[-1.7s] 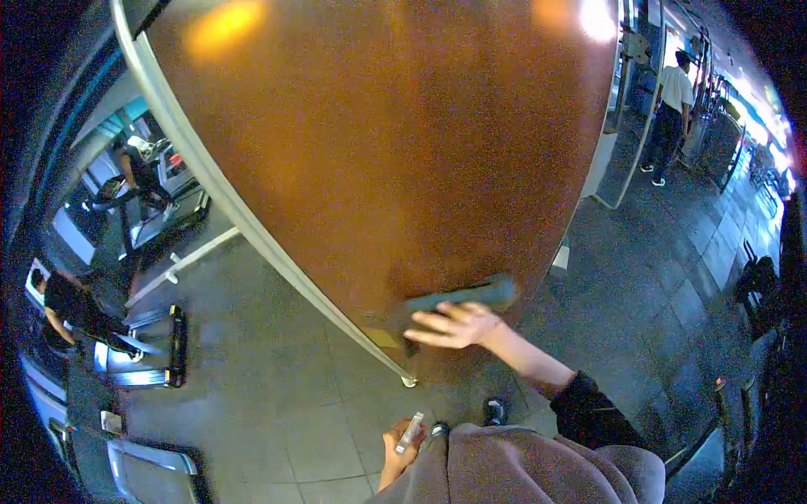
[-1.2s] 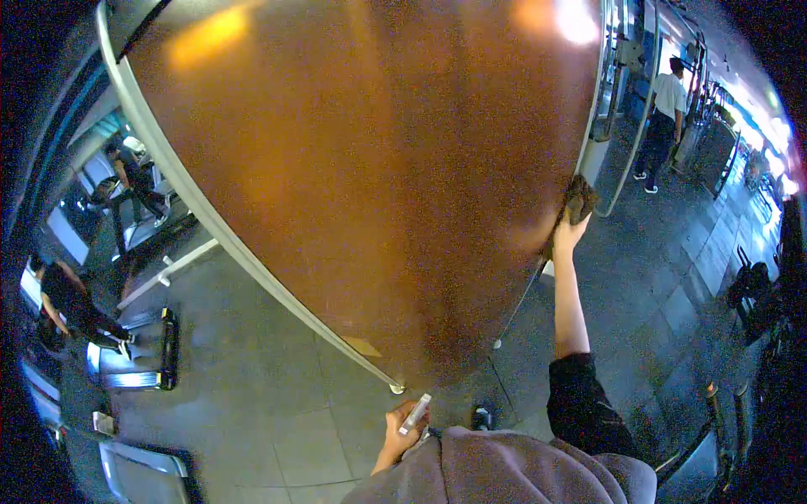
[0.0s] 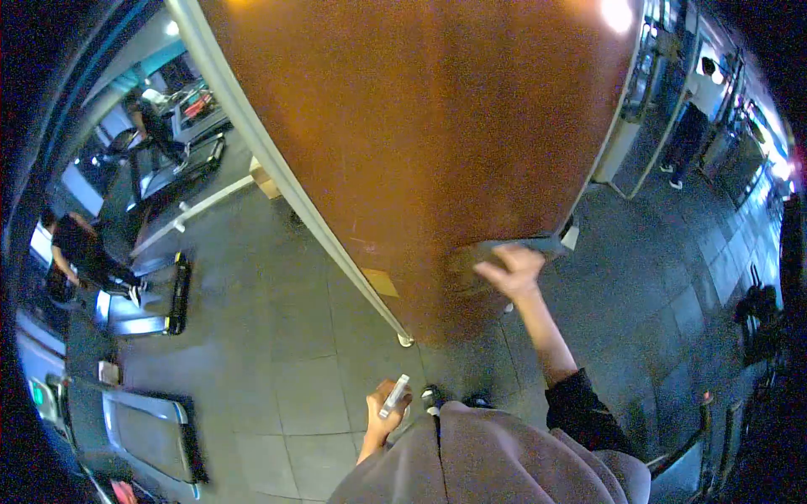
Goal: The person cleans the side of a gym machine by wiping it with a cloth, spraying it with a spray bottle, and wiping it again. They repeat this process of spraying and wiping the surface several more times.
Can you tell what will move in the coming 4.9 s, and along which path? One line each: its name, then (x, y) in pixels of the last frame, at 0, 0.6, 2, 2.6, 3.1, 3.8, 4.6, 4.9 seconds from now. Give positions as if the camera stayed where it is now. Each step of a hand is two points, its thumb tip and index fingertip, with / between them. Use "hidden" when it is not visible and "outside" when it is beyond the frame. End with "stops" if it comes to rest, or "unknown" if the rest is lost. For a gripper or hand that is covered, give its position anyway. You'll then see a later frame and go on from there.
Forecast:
dark cleaning cloth: (502, 257) (433, 275) (508, 355) (504, 365) (508, 355) (550, 210) (550, 230) (508, 234)
clear spray bottle with white nozzle: (396, 398) (452, 409) (474, 404) (468, 408) (480, 413) (401, 427) (385, 408) (384, 403)
left hand: (408, 398)/(406, 392) (463, 408)/(461, 403) (479, 404)/(473, 398) (474, 406)/(471, 400) (483, 416)/(482, 406) (411, 427)/(408, 418) (395, 410)/(394, 402) (394, 408)/(392, 398)
right hand: (487, 274)/(485, 248) (432, 298)/(428, 272) (541, 319)/(509, 323) (535, 327)/(501, 335) (541, 320)/(507, 326) (533, 209)/(562, 199) (531, 233)/(552, 236) (498, 244)/(517, 224)

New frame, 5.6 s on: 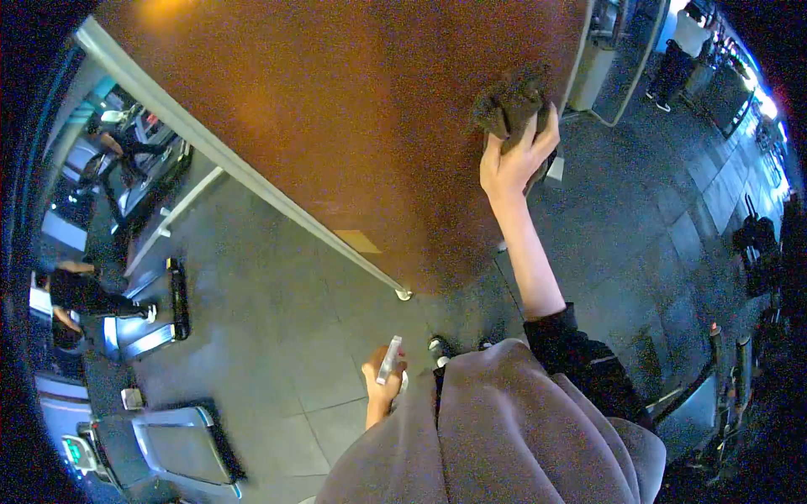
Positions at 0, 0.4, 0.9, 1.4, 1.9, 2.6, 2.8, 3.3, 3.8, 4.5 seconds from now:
dark cleaning cloth: (513, 107) (467, 211) (450, 230) (529, 33) (439, 220) (399, 166) (436, 233) (369, 10) (415, 219) outside
right hand: (492, 132)/(531, 98) (462, 217)/(466, 196) (449, 238)/(427, 229) outside (432, 224)/(412, 215) (391, 185)/(362, 166) (420, 246)/(397, 241) (380, 34)/outside (395, 235)/(372, 224) outside

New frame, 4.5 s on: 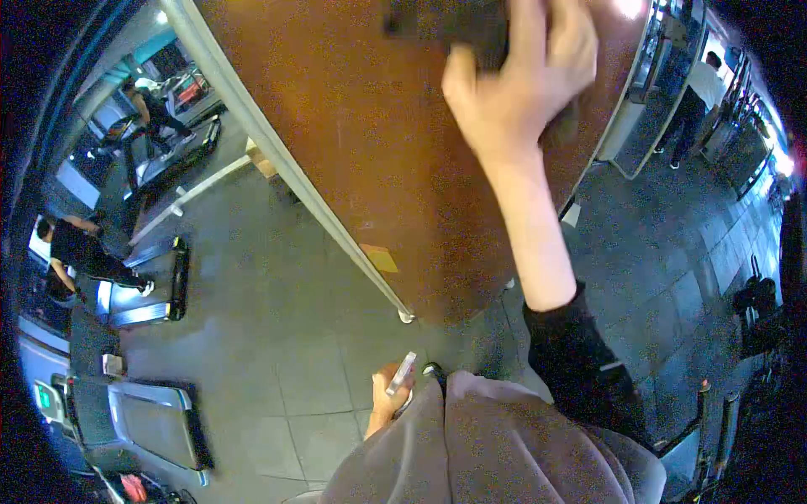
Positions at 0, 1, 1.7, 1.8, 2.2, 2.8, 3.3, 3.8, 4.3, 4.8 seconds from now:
dark cleaning cloth: (477, 31) (480, 90) (400, 249) (420, 253) (404, 77) (451, 266) (357, 85) (410, 260) (521, 45) (468, 261)
right hand: (481, 33)/outside (480, 103)/(477, 57) (374, 266)/(355, 252) (393, 275)/(376, 259) (387, 93)/(350, 26) (428, 285)/(409, 276) (333, 86)/(290, 46) (384, 274)/(368, 261) outside (448, 286)/(425, 286)

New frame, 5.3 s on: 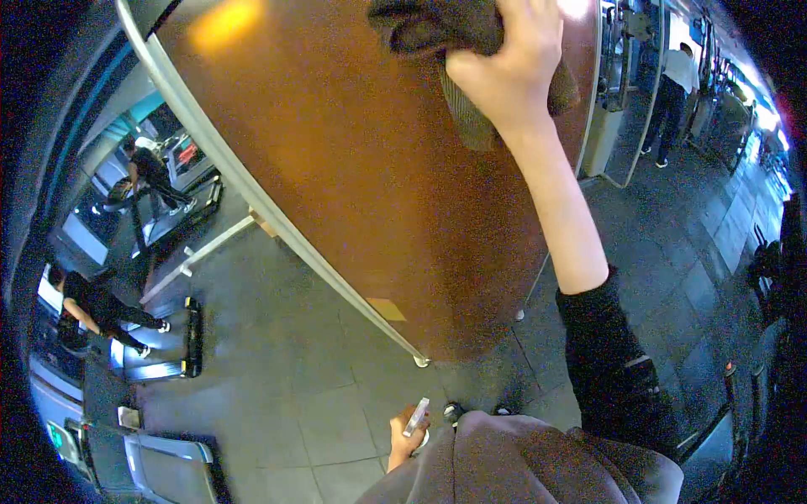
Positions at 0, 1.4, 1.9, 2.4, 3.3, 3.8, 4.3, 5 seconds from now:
dark cleaning cloth: (464, 38) (504, 199) (568, 130) (490, 145) (492, 228) (553, 157) (540, 130) (496, 40)
clear spray bottle with white nozzle: (417, 421) (361, 422) (347, 430) (336, 418) (350, 416) (367, 407) (372, 406) (382, 404)
left hand: (425, 422)/(424, 414) (364, 414)/(361, 408) (347, 422)/(342, 415) (334, 411)/(332, 403) (353, 410)/(351, 403) (373, 402)/(369, 394) (378, 402)/(374, 395) (391, 402)/(388, 394)
right hand: (439, 41)/outside (501, 202)/(534, 175) (551, 141)/(591, 117) (491, 139)/(510, 108) (493, 225)/(519, 202) (539, 160)/(575, 135) (525, 136)/(560, 107) (514, 54)/outside

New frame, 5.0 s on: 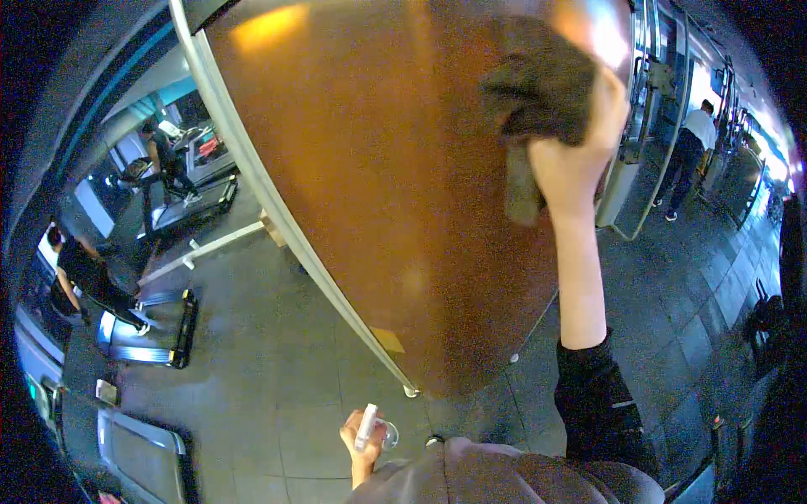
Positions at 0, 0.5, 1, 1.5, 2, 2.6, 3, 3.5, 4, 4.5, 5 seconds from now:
dark cleaning cloth: (540, 98) (637, 129) (592, 239) (559, 284) (525, 189) (492, 311) (597, 176) (588, 245) (625, 143) (477, 278) (601, 128)
clear spray bottle with white nozzle: (372, 428) (367, 436) (376, 443) (375, 448) (378, 449) (381, 443) (383, 443) (374, 451) (384, 447) (390, 451) (398, 449)
left hand: (382, 429)/(379, 420) (376, 437)/(374, 426) (386, 441)/(385, 431) (385, 448)/(384, 438) (388, 449)/(386, 438) (391, 443)/(390, 432) (391, 440)/(390, 432) (386, 452)/(384, 440) (396, 449)/(394, 438) (402, 450)/(401, 443) (409, 454)/(409, 443)
right hand: (552, 113)/(572, 56) (619, 121)/(638, 113) (585, 230)/(596, 225) (565, 267)/(573, 266) (533, 198)/(556, 162) (478, 308)/(459, 305) (581, 170)/(606, 157) (583, 233)/(595, 231) (608, 139)/(632, 137) (458, 279)/(438, 263) (584, 142)/(621, 117)

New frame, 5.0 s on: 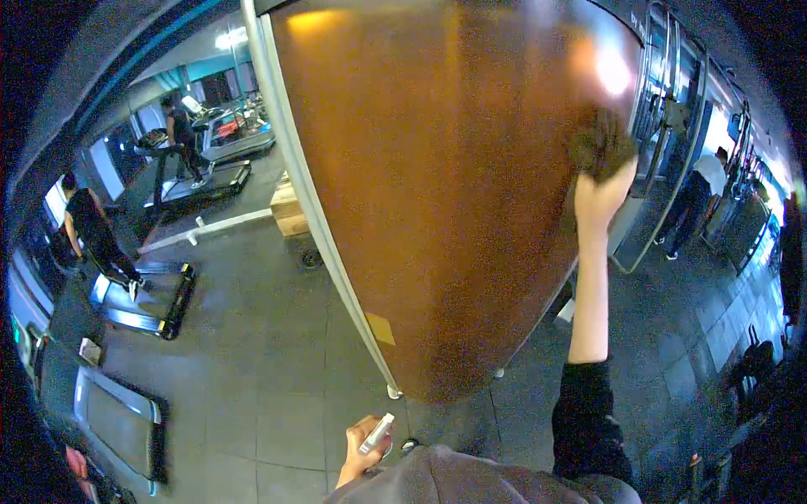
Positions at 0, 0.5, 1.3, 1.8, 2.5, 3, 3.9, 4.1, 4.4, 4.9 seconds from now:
dark cleaning cloth: (600, 151) (479, 267) (459, 231) (522, 222) (417, 166) (372, 274) (509, 101) (448, 80) (403, 197) (423, 315)
right hand: (584, 163)/(620, 143) (457, 263)/(442, 247) (435, 227)/(416, 202) (533, 223)/(535, 201) (374, 149)/(363, 128) (339, 275)/(330, 257) (499, 104)/(541, 66) (430, 85)/(441, 41) (365, 191)/(356, 169) (400, 330)/(388, 317)

